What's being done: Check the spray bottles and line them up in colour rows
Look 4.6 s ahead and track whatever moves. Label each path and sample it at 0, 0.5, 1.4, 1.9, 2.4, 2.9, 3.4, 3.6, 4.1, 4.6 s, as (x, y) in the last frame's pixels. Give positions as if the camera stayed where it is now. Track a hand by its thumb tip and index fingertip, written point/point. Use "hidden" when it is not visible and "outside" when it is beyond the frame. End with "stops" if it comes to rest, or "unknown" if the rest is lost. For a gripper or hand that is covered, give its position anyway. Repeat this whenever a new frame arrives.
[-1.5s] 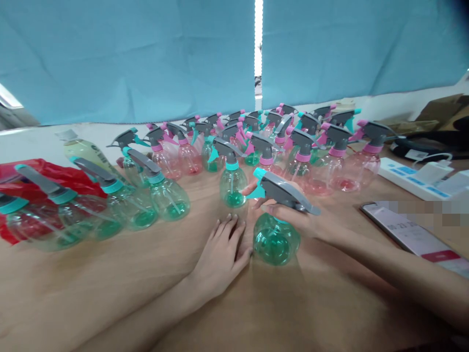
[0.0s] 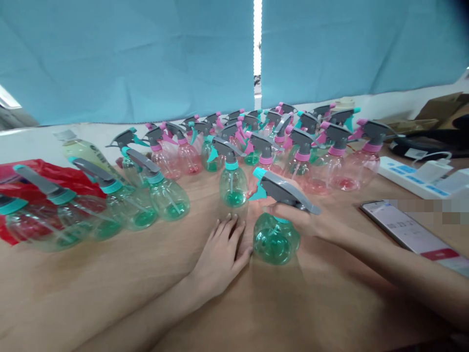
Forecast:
green spray bottle with grey and teal trigger: (276, 227) (278, 227) (276, 227) (274, 226) (274, 227) (265, 226) (201, 206) (199, 198) (198, 190) (198, 187)
left hand: (249, 247)/(246, 224) (250, 247)/(245, 225) (249, 247)/(245, 224) (248, 247)/(245, 224) (248, 246)/(244, 224) (234, 257)/(231, 234) (198, 261)/(196, 240) stops
right hand: (273, 209)/(267, 203) (273, 208)/(283, 207) (263, 207)/(252, 192) (255, 202)/(246, 191) (257, 225)/(260, 208) (254, 246)/(271, 214) (189, 224)/(206, 190) (187, 211)/(203, 179) (188, 201)/(205, 171) (206, 199)/(215, 177)

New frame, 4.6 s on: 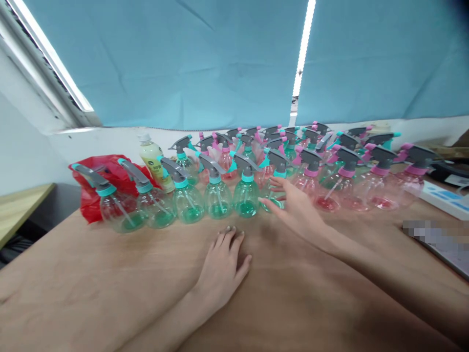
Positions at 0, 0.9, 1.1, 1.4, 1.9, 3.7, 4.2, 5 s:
green spray bottle with grey and teal trigger: (278, 183) (280, 190) (290, 199) (322, 223) (373, 241) hidden (330, 216) (327, 218)
left hand: (246, 256)/(244, 236) (250, 249)/(257, 244) (262, 252)/(268, 256) (278, 253)/(285, 257) (299, 248)/(307, 256) (292, 254)/(301, 256) (289, 255)/(292, 237) (289, 256)/(291, 235)
right hand: (263, 198)/(268, 180) (272, 192)/(285, 178) (283, 204)/(296, 188) (315, 228)/(328, 213) (373, 247)/(360, 208) unknown

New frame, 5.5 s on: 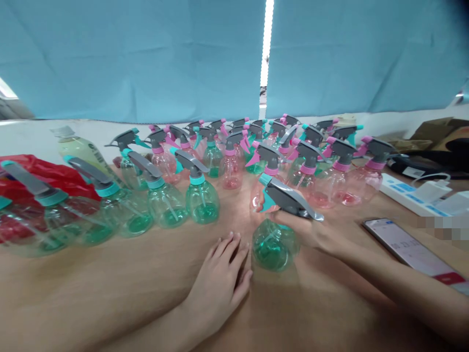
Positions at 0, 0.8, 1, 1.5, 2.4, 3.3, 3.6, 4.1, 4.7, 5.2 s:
right hand: (272, 214)/(276, 215) (270, 218)/(252, 202) (270, 219)/(246, 198) (270, 219)/(249, 200) (272, 216)/(269, 212) (270, 215)/(249, 196) (269, 216)/(248, 193) (268, 218)/(243, 189) (272, 217)/(259, 206) (272, 215)/(284, 212)

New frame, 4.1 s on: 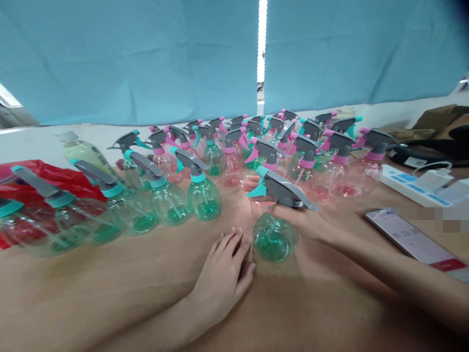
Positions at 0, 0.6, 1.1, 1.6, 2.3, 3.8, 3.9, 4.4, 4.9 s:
right hand: (267, 211)/(241, 184) (270, 210)/(258, 200) (271, 208)/(282, 205) unknown

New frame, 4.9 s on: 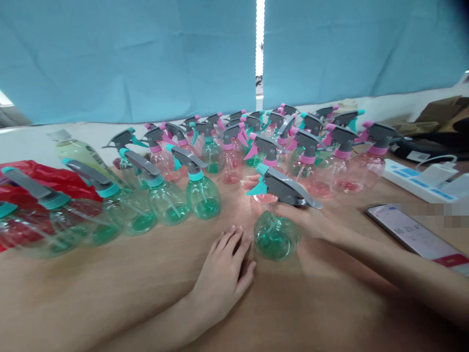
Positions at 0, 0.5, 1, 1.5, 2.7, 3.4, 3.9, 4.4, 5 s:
green spray bottle with grey and teal trigger: (277, 225) (277, 224) (276, 227) (270, 217) (234, 180) stops
pink spray bottle with grey and pink trigger: (270, 167) (270, 167) (270, 167) (270, 167) (258, 182) (269, 178) (289, 249) (362, 326) (334, 250)
left hand: (249, 262)/(251, 239) (248, 262)/(252, 239) (248, 261)/(251, 240) (248, 263)/(249, 246) (253, 271)/(257, 255) (251, 266)/(260, 257) (283, 276)/(261, 224) unknown
right hand: (268, 205)/(253, 195) (265, 203)/(261, 190) (252, 208)/(266, 199) (274, 233)/(275, 199) (257, 177)/(261, 176) (260, 179)/(269, 168) (274, 247)/(281, 217) (303, 255)/(288, 214) (300, 213)/(299, 204)

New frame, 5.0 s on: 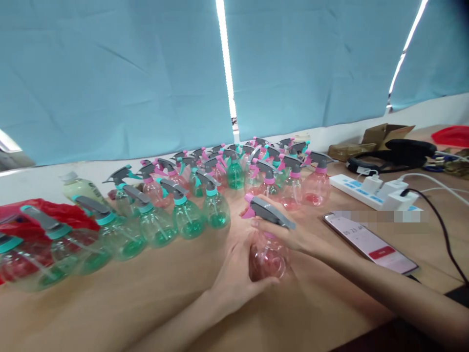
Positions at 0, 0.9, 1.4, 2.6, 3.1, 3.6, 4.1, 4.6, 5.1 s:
pink spray bottle with grey and pink trigger: (268, 247) (250, 233) stops
left hand: (278, 280)/(262, 241) (245, 276)/(242, 251) stops
right hand: (249, 224)/(253, 218) (230, 210)/(241, 216) (233, 214)/(240, 216) (235, 217)/(224, 200) (238, 215)/(234, 213) unknown

